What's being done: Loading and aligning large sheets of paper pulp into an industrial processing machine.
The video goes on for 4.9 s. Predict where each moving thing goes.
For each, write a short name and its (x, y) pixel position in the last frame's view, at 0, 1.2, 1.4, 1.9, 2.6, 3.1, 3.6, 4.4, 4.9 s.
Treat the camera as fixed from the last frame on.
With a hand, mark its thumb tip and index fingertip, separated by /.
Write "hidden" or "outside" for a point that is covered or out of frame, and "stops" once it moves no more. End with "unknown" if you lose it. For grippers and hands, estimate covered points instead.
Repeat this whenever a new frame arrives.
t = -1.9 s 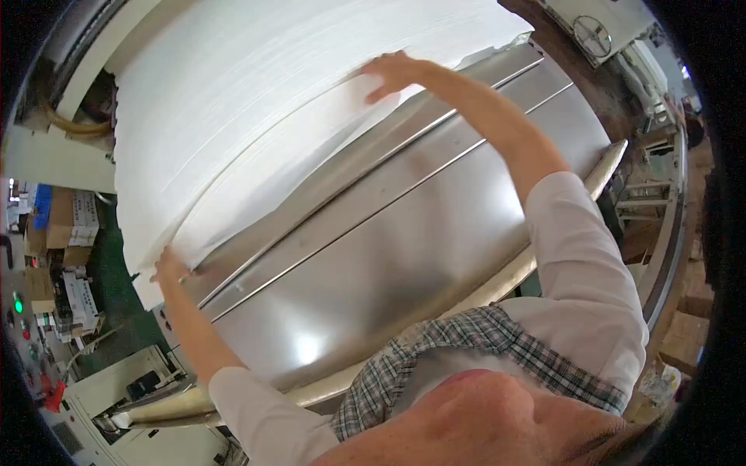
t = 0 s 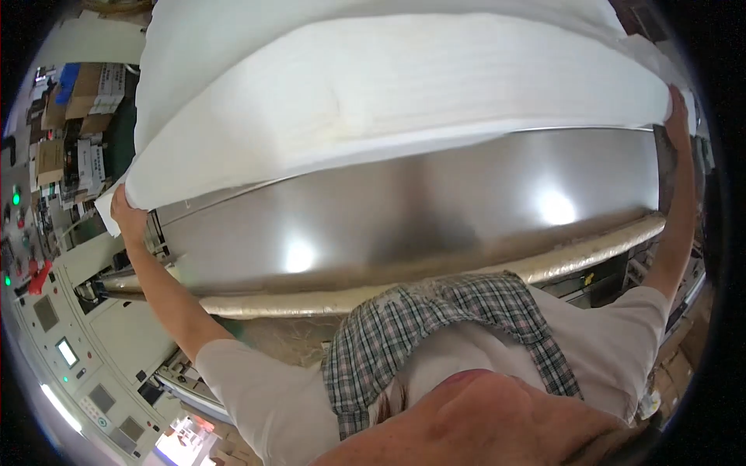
long stack of folded white paper: (390, 87) (388, 189) (346, 198) (308, 231) (251, 256) (282, 238) (338, 209) (489, 212) (444, 190)
left hand: (142, 197)/(124, 182) (201, 230)/(209, 221) (201, 233)/(201, 221) (316, 262)/(304, 242) (221, 259)/(207, 247) (201, 221)/(200, 220) (186, 238)/(185, 238) (257, 214)/(244, 201) (259, 214)/(245, 204)

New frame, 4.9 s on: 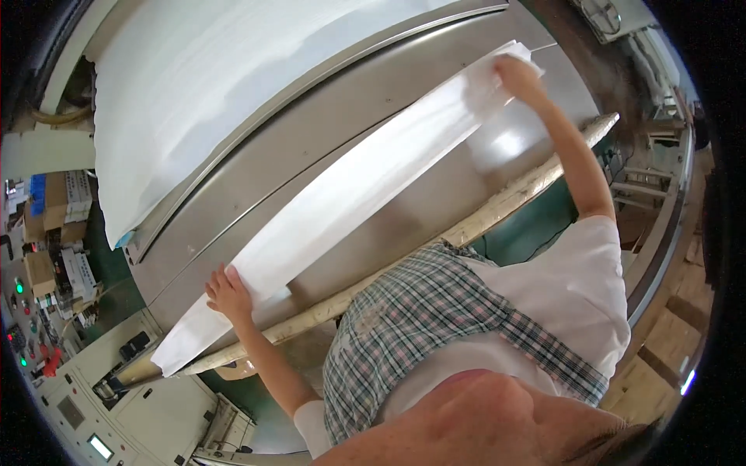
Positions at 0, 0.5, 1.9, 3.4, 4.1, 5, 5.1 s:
long stack of folded white paper: (356, 186) (341, 198) (99, 365) (99, 365) (99, 365) (99, 365) hidden
left hand: (233, 269)/(220, 266) (235, 273)/(222, 270) (182, 425)/(163, 414) (123, 240)/(122, 241) (113, 220)/(117, 214) (116, 223)/(120, 218) (120, 224)/(124, 220)
right hand: (496, 77)/(495, 75) (496, 47)/(494, 45) (277, 161)/(280, 159) (283, 168)/(287, 164) stops

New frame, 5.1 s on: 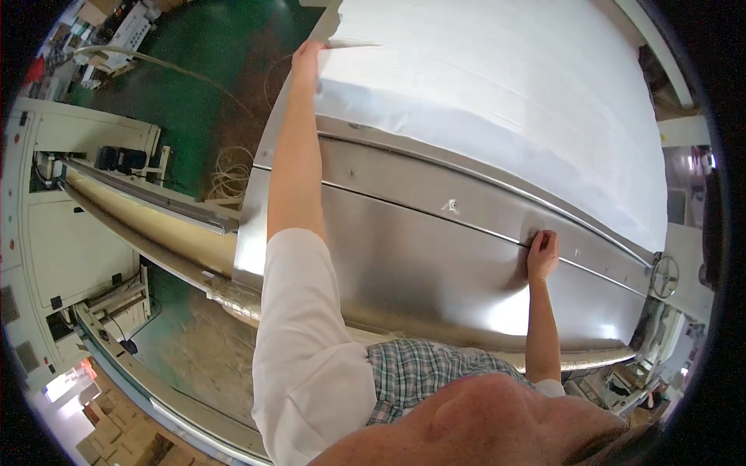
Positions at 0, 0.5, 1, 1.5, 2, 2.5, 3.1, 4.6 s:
long stack of folded white paper: (501, 114) (513, 117) (511, 129) (527, 139) (576, 164) (590, 180) (619, 226) (554, 259)
left hand: (318, 44)/(324, 46) (437, 90)/(417, 60) (432, 131)/(442, 86) (414, 110)/(426, 60) (356, 110)/(366, 65) (346, 100)/(359, 67) (313, 80)/(319, 39) (410, 170)/(416, 151)
right hand: (542, 233)/(544, 233) (537, 228)/(538, 228) (454, 92)/(453, 84) (570, 148)/(575, 142) (631, 228)/(631, 194) (647, 236)/(654, 222) (660, 274)/(669, 262) (660, 277)/(661, 270)

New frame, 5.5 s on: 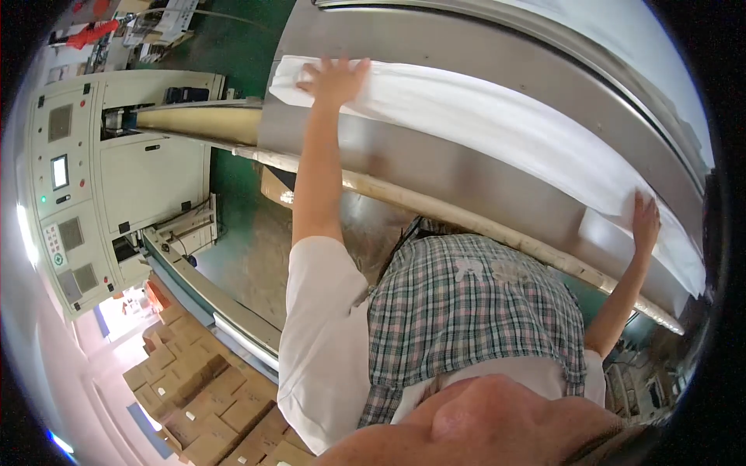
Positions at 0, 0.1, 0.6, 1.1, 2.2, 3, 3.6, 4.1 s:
long stack of folded white paper: (507, 122) (502, 122) (461, 167) (504, 180) (532, 187) (407, 149) (107, 89) (107, 89)
left hand: (365, 64)/(343, 53) (367, 66)/(346, 57) (270, 105)/(263, 95) (342, 107)/(330, 91) (385, 112)/(371, 99) unknown
right hand: (640, 199)/(654, 197) (638, 199)/(652, 196) (518, 192)/(548, 178) (640, 267)/(648, 252) (665, 245)/(667, 233) (576, 189)/(573, 176) (601, 119)/(603, 119) (599, 129)/(604, 128)

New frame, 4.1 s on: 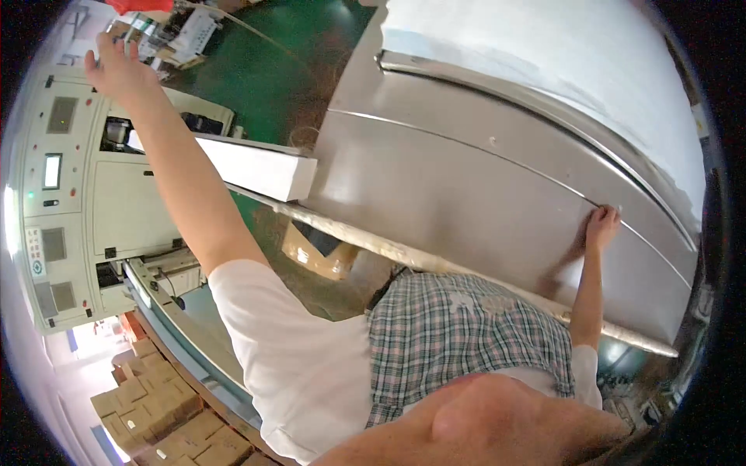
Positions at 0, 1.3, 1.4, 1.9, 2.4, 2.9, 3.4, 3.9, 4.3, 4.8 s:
red air blow gun: (140, 6) (355, 129) (423, 147) (536, 179) (322, 93) (543, 249) outside outside stops
left hand: (107, 39)/(99, 46) (365, 136)/(363, 127) (433, 158)/(427, 142) (551, 196)/(543, 176) (334, 104)/(328, 92) (540, 252)/(546, 242) outside outside outside outside
right hand: (601, 207)/(605, 205) (616, 235)/(621, 239) (617, 235)/(622, 240) (611, 214)/(624, 214) (581, 147)/(603, 140) (604, 167)/(611, 151) (607, 196)/(614, 187) stops

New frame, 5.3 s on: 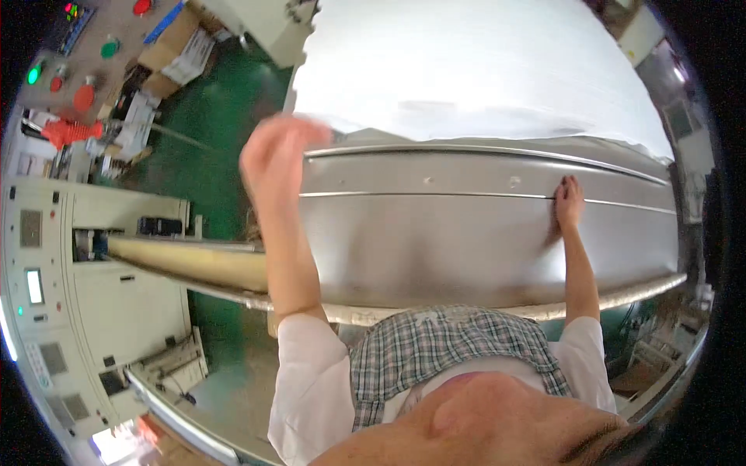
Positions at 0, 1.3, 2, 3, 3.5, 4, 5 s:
long stack of folded white paper: hidden (450, 92) (446, 103) (478, 118) (545, 121) (560, 126) (596, 183)
left hand: (294, 143)/(299, 141) (285, 98)/(291, 97) (355, 96)/(342, 94) (385, 136)/(378, 94) (348, 143)/(342, 109) (325, 145)/(325, 115) (313, 168)/(300, 139)
right hand: (561, 187)/(565, 178) (562, 188)/(566, 179) (561, 188)/(566, 179) (509, 101)/(514, 97) (615, 151)/(605, 116) (649, 159)/(644, 138) (683, 207)/(685, 192)

